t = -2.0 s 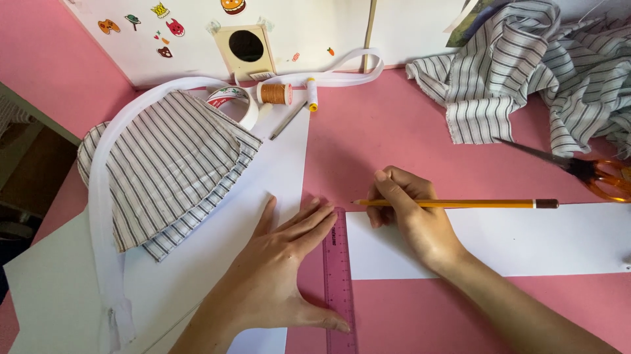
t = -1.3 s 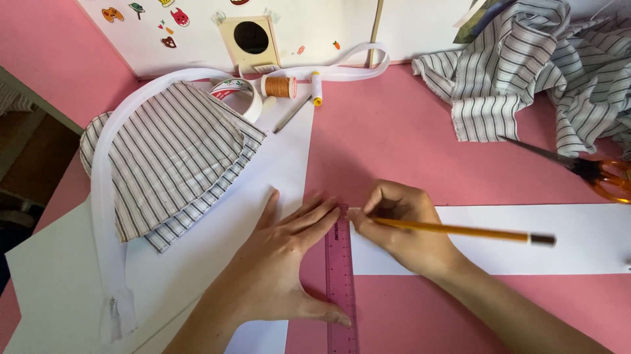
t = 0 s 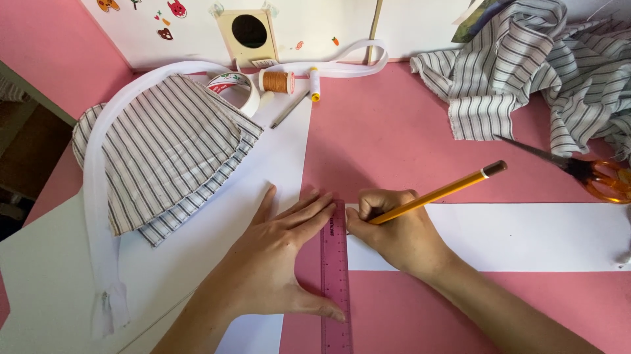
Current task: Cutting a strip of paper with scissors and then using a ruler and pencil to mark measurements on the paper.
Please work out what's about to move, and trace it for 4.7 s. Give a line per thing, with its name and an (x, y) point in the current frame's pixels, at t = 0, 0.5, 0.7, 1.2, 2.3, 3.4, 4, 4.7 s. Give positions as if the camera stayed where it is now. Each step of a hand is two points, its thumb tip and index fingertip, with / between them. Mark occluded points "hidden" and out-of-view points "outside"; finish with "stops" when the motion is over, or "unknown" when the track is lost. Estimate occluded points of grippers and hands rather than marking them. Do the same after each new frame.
yellow pencil: (427, 199) (425, 199) (459, 204) (518, 254) (447, 287) (501, 118) (495, 115) (489, 117)
translucent pink ruler: (334, 279) (334, 280) (332, 280) (317, 288) (411, 253) (419, 208) (406, 201) (410, 202)
white paper strip: (495, 237) (495, 237) (495, 237) (481, 247) (446, 274) (431, 215) stops
left hand: (343, 325)/(337, 201) (342, 324)/(335, 201) (340, 324)/(337, 197) (314, 251)/(310, 180) (391, 174)/(387, 142) (426, 223)/(414, 131) (419, 231)/(417, 133) (425, 232)/(418, 133)
right hand: (348, 213)/(383, 228) (346, 213)/(380, 229) (357, 194)/(362, 213) (482, 272)/(486, 200) (452, 258)/(454, 221) (480, 82)/(455, 86) (445, 99)/(441, 96) (437, 104)/(438, 112)

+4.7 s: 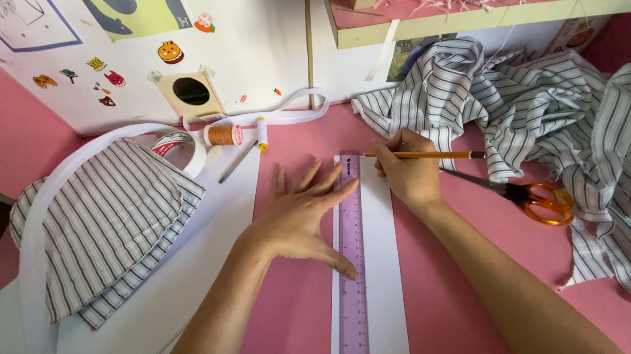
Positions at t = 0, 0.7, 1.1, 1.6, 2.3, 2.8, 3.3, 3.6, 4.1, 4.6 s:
yellow pencil: (423, 154) (419, 155) (416, 157) (407, 167) (468, 310) (428, 306) (392, 214) (394, 215) (420, 218) (416, 196)
translucent pink ruler: (352, 252) (353, 256) (353, 258) (351, 260) (351, 270) (338, 263) (344, 317) (340, 316) (339, 312) (338, 311)
white paper strip: (377, 256) (377, 256) (377, 256) (377, 256) (377, 256) (369, 295) (358, 246) stops
left hand: (363, 285)/(356, 178) (364, 285)/(358, 178) (365, 284)/(354, 174) (365, 286)/(351, 177) (354, 288)/(352, 180) (347, 285)/(331, 180) outside/(336, 226) outside/(338, 225) outside/(336, 223) outside/(337, 221)
right hand: (375, 145)/(377, 153) (374, 149)/(375, 154) (373, 150)/(375, 154) (372, 153)/(375, 156) (389, 276)/(396, 298) (367, 286)/(369, 235) (356, 200)/(354, 176) (358, 198)/(357, 174) (379, 180)/(370, 173) (365, 178)/(367, 193)

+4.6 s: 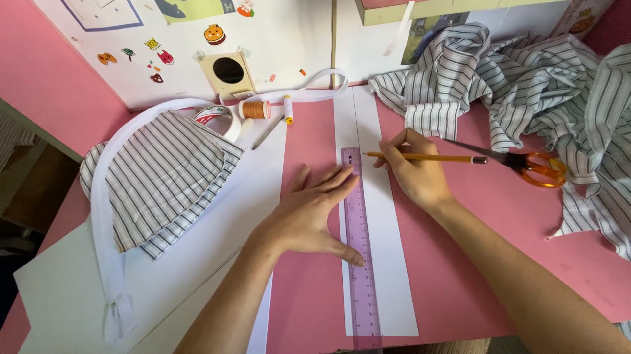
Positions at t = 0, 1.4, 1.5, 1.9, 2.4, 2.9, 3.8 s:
yellow pencil: (425, 157) (403, 178) (400, 180) (398, 180) (441, 275) outside (440, 159)
left hand: (366, 272)/(357, 176) (368, 274)/(356, 179) (369, 275)/(356, 179) (369, 276)/(354, 180) (366, 275)/(355, 182) (366, 270)/(358, 178) (371, 274)/(352, 218)
right hand: (381, 142)/(382, 155) (370, 159)/(378, 168) (371, 160)/(378, 168) (370, 160)/(377, 170) (387, 243)/(397, 261) (408, 327)/outside (449, 169)/(454, 179)

